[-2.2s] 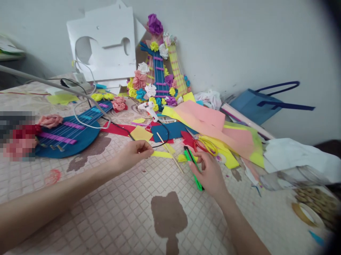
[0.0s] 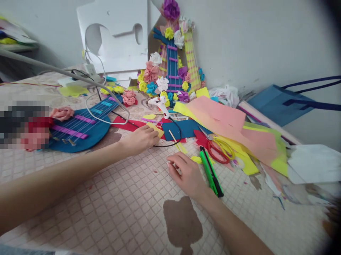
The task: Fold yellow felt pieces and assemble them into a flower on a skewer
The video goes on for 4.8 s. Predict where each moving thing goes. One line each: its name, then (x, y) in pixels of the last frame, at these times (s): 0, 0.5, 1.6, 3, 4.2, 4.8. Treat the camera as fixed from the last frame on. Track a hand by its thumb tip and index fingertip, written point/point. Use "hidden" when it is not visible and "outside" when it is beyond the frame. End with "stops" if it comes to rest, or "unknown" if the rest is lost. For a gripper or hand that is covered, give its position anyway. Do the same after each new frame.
yellow felt square: (156, 130) (161, 161) (167, 162) stops
left hand: (153, 140)/(155, 144) (151, 167)/(155, 174) (159, 167)/(159, 170) (161, 165)/(159, 168) (160, 169)/(159, 171) (159, 165)/(159, 167)
right hand: (171, 164)/(166, 163) (174, 172)/(166, 165) (175, 173)/(172, 174) (172, 168)/(172, 169) (174, 171)/(173, 172) (172, 169)/(171, 169)

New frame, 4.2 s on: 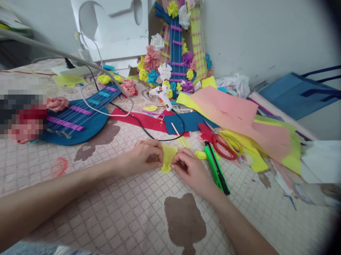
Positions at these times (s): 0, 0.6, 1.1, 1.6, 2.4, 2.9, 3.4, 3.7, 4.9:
left hand: (161, 164)/(160, 167) (160, 160)/(160, 162) (159, 160)/(159, 162) (159, 160)/(160, 161) (163, 163)/(163, 163) (162, 173)/(162, 162) (159, 159)/(160, 161) (160, 161)/(163, 155) (157, 166)/(159, 167)
right hand: (176, 166)/(175, 168) (174, 164)/(173, 165) (173, 163)/(173, 165) (173, 164)/(173, 165) (173, 165)/(171, 166) (170, 174)/(171, 165) (167, 168)/(170, 164) (168, 170)/(171, 161) (178, 169)/(176, 170)

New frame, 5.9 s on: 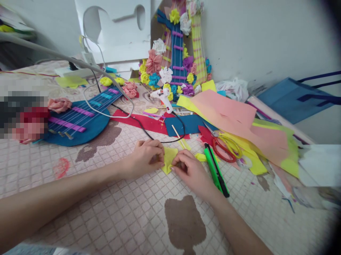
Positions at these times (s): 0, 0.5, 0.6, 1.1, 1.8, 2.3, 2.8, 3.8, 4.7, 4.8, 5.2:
right hand: (175, 168)/(175, 168) (177, 168)/(176, 170) (177, 168)/(177, 171) (175, 167)/(173, 166) (174, 166)/(174, 167) (174, 166)/(174, 166) (174, 166)/(171, 166) (170, 177)/(171, 167) (169, 171)/(171, 167) stops

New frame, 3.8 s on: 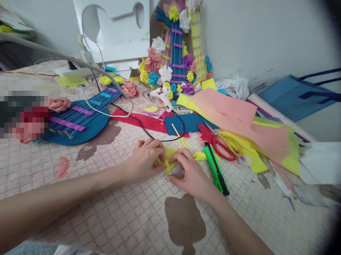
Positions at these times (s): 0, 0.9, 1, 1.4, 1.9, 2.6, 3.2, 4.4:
yellow felt square: (169, 158) (168, 157) (168, 157) (170, 156) (170, 157) (168, 155) (168, 154) (174, 151)
left hand: (162, 165)/(162, 163) (161, 163)/(162, 162) (157, 160)/(161, 160) (165, 162)/(165, 162) (164, 165)/(164, 165) (159, 151)/(161, 153) (160, 159)/(164, 163) (165, 151)/(164, 139)
right hand: (170, 175)/(171, 165) (169, 169)/(170, 165) (168, 169)/(171, 165) (169, 170)/(171, 165) (174, 166)/(172, 164) (179, 164)/(177, 169) (178, 164)/(177, 166) (185, 153)/(183, 145)

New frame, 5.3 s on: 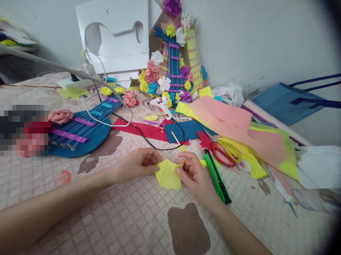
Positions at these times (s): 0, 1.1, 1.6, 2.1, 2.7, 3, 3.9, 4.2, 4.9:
left hand: (163, 170)/(162, 165) (159, 176)/(160, 180) (159, 173)/(161, 176) (160, 175)/(160, 177) (161, 174)/(161, 176) (161, 173)/(162, 175) (163, 176)/(163, 176) (163, 184)/(163, 176) (156, 165)/(162, 164)
right hand: (179, 169)/(178, 158) (180, 179)/(175, 181) (175, 177)/(173, 178) (176, 177)/(175, 180) (174, 176)/(173, 177) (175, 176)/(174, 178) (175, 180)/(171, 179) (172, 186)/(170, 178) (172, 181)/(171, 178)

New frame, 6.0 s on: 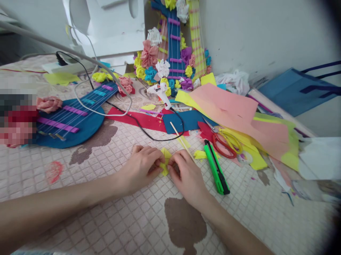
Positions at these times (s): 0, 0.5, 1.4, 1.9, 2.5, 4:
left hand: (159, 166)/(162, 165) (159, 167)/(163, 169) (159, 166)/(163, 167) (159, 166)/(165, 167) (164, 172)/(164, 166) (162, 160)/(161, 158)
right hand: (172, 166)/(171, 168) (172, 169)/(169, 165) (173, 167)/(171, 167) (168, 176)/(169, 165) (178, 166)/(174, 163) (174, 161)/(175, 154)

